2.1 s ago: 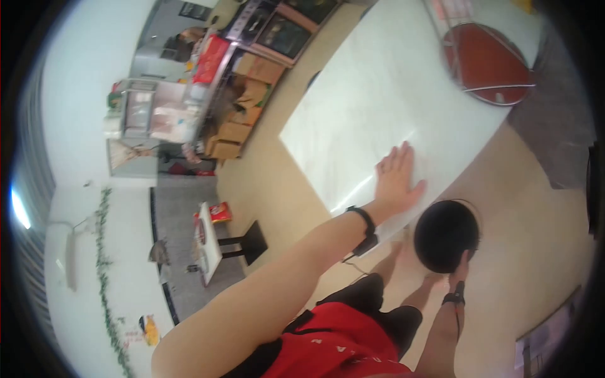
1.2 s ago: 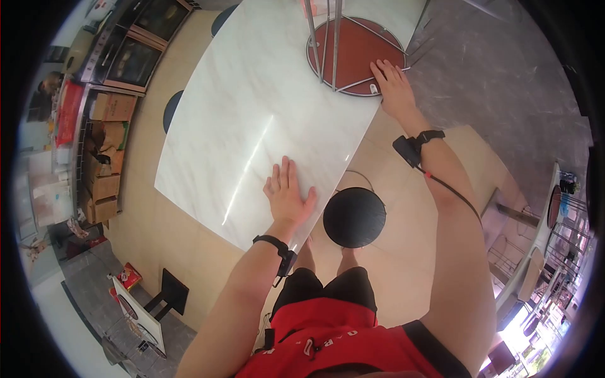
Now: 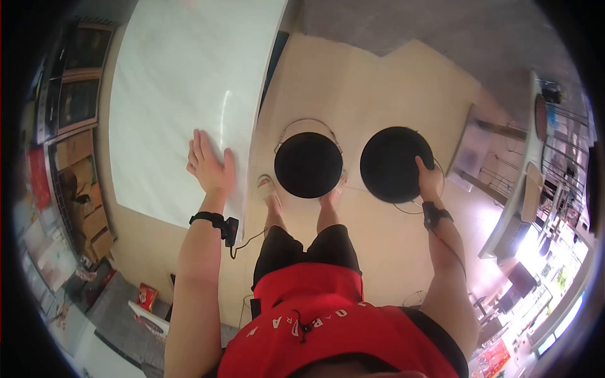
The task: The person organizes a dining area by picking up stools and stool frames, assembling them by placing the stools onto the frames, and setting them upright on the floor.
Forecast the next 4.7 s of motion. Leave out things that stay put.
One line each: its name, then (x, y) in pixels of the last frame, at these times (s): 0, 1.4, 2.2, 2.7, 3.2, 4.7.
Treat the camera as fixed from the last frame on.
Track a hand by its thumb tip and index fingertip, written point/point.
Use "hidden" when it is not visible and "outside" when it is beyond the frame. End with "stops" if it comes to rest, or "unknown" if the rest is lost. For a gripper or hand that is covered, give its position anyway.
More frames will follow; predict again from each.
black stool with brown underside: (398, 165) (329, 65) stops
black stool with brown underside: (544, 118) (544, 118) (544, 118) (544, 118) (547, 128) (464, 120)
left hand: (227, 153)/(203, 134) (216, 149)/(197, 136) (491, 167)/(486, 163) (574, 128)/(573, 112) (571, 132)/(572, 130) (483, 96)/(475, 102)
right hand: (415, 161)/(422, 168) (442, 249)/(442, 245) (460, 276)/(456, 273) (504, 236)/(502, 233) (533, 217)/(530, 214) (512, 105)/(506, 113)

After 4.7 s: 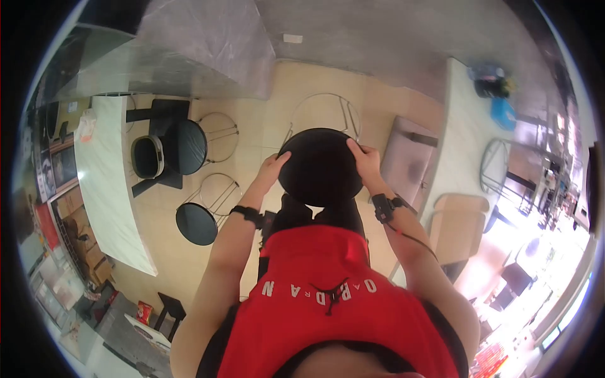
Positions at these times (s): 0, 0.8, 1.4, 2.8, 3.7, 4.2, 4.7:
black stool with brown underside: (320, 163) (349, 116) (353, 119) stops
black stool with white underside: (506, 168) (506, 168) (506, 168) (289, 227) (323, 215) stops
left hand: (286, 152)/(289, 157) (340, 99)/(336, 92) (325, 119)/(321, 118) (234, 225)/(249, 222) (309, 214)/(307, 208) (296, 229)/(292, 227) (334, 277)/(330, 274)
right hand: (350, 140)/(351, 151) (379, 117)/(380, 118) (516, 198)/(517, 201) (374, 273)/(344, 273) (357, 226)/(351, 221) (351, 296)/(348, 293) (354, 318)/(350, 314)

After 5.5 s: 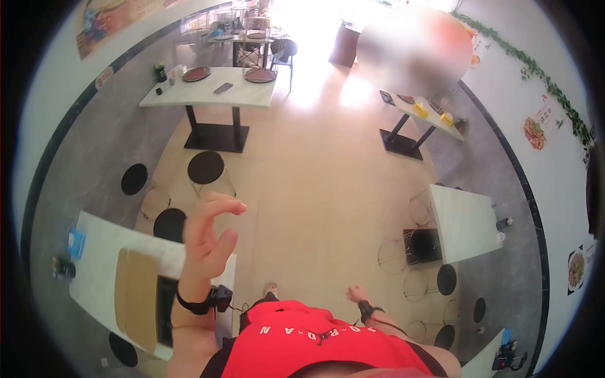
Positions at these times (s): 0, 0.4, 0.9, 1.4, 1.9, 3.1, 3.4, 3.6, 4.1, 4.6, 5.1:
black stool with brown underside: (260, 69) (260, 69) (260, 69) (260, 69) (259, 63) (272, 50) (266, 59) (261, 71) (257, 87) stops
left hand: (237, 235)/(236, 212) (334, 83)/(331, 61) (343, 26)/(342, 21) (319, 14)/(316, 11) (281, 53)/(273, 50) (258, 34)/(255, 37) (258, 55)/(254, 59) (255, 67)/(253, 74) (251, 87)/(248, 92) (213, 60)/(211, 61) (200, 56)/(192, 60)
right hand: (346, 290)/(346, 292) (364, 266)/(364, 269) (343, 133)/(342, 136) (350, 151)/(350, 154) (344, 102)/(344, 105) (284, 46)/(282, 45) (262, 47)/(263, 50) (255, 59)/(259, 62) (255, 75)/(256, 79) (265, 73)/(265, 75) (272, 71)/(272, 73)

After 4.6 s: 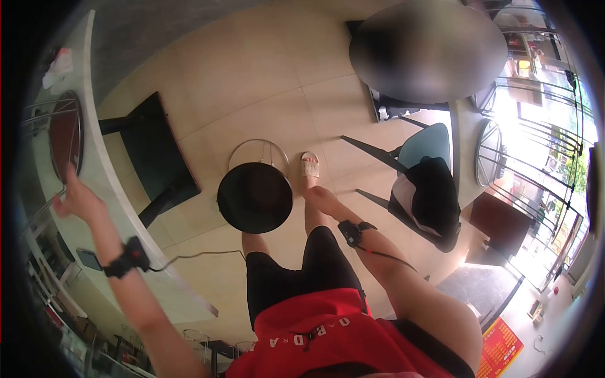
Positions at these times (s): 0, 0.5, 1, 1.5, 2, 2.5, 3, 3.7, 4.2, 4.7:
black stool with brown underside: (60, 135) (55, 147) (70, 148) (188, 160) (241, 151) (230, 141) (198, 120) (178, 86) stops
left hand: (77, 161)/(61, 190) (58, 97)/(41, 116) (57, 151)/(66, 161) (125, 156)/(129, 184) (199, 88)/(205, 97) (202, 104)/(200, 108) (226, 140)/(214, 111) (214, 210)/(214, 207) (231, 242)/(231, 235) (240, 294)/(242, 292)
right hand: (304, 199)/(304, 193) (322, 209)/(323, 209) (287, 192)/(287, 185) (251, 169)/(261, 134) (277, 169)/(294, 142) (267, 134)/(268, 129) (256, 129)/(252, 125) (337, 211)/(335, 202) (493, 223)/(487, 217) (508, 215)/(506, 218)

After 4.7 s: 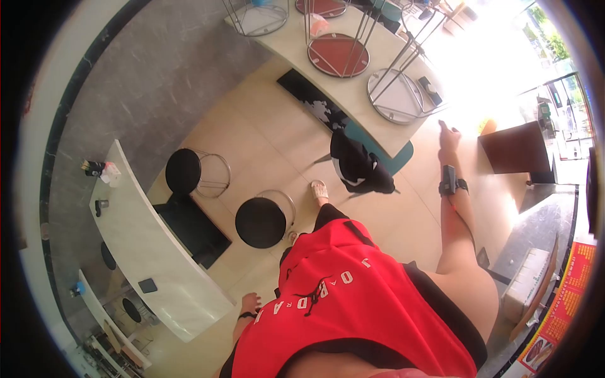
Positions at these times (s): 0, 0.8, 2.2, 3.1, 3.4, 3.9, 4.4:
black stool with white underside: (402, 88) (405, 88) (300, 150) (251, 187) (267, 170) (305, 155) (308, 145)
teal chair draped with dark clothing: (364, 161) (364, 161) (364, 161) (362, 158) (365, 168) (391, 182) (409, 181)
left hand: (253, 286)/(256, 287) (266, 231)/(266, 232) (267, 188)/(266, 163) (242, 169)/(236, 170) (263, 151)/(257, 154) (301, 138)/(294, 142) (296, 140)/(290, 130)
right hand: (437, 122)/(449, 128) (455, 97)/(448, 99) (363, 84)/(370, 109) (327, 149)/(339, 135) (360, 162)/(367, 154) (405, 189)/(405, 181) (415, 194)/(416, 184)

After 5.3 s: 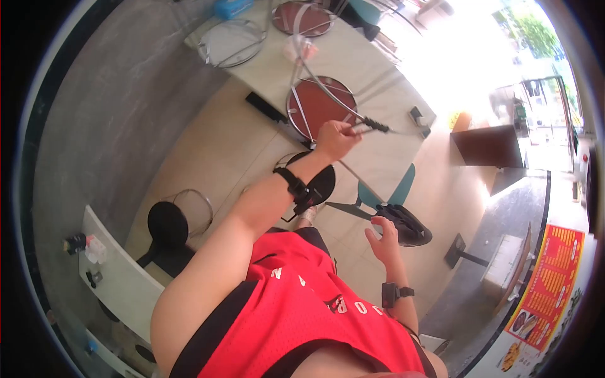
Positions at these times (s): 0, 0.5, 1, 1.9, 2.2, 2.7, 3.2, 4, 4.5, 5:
black stool with brown underside: (326, 104) (242, 201) (193, 212) (206, 205) (206, 192) (214, 148) (215, 152) stops
black stool with white underside: (229, 40) (229, 40) (229, 40) (229, 40) (229, 40) (229, 40) (229, 40) (221, 59) (322, 239) (466, 219)
left hand: (361, 134)/(351, 140) (251, 182)/(254, 188) (192, 181)/(198, 187) (177, 217)/(186, 211) (192, 200)/(197, 197) (211, 151)/(213, 149) (204, 163)/(197, 163) (203, 67)/(201, 75) (309, 235)/(301, 251) (503, 237)/(496, 243)
right hand: (367, 233)/(374, 221) (298, 242)/(292, 218) (244, 232)/(234, 217) (211, 179)/(224, 180) (222, 169)/(231, 172) (280, 194)/(284, 193) (300, 225)/(303, 226) (327, 263)/(326, 262) (377, 289)/(373, 288) (451, 267)/(453, 261)

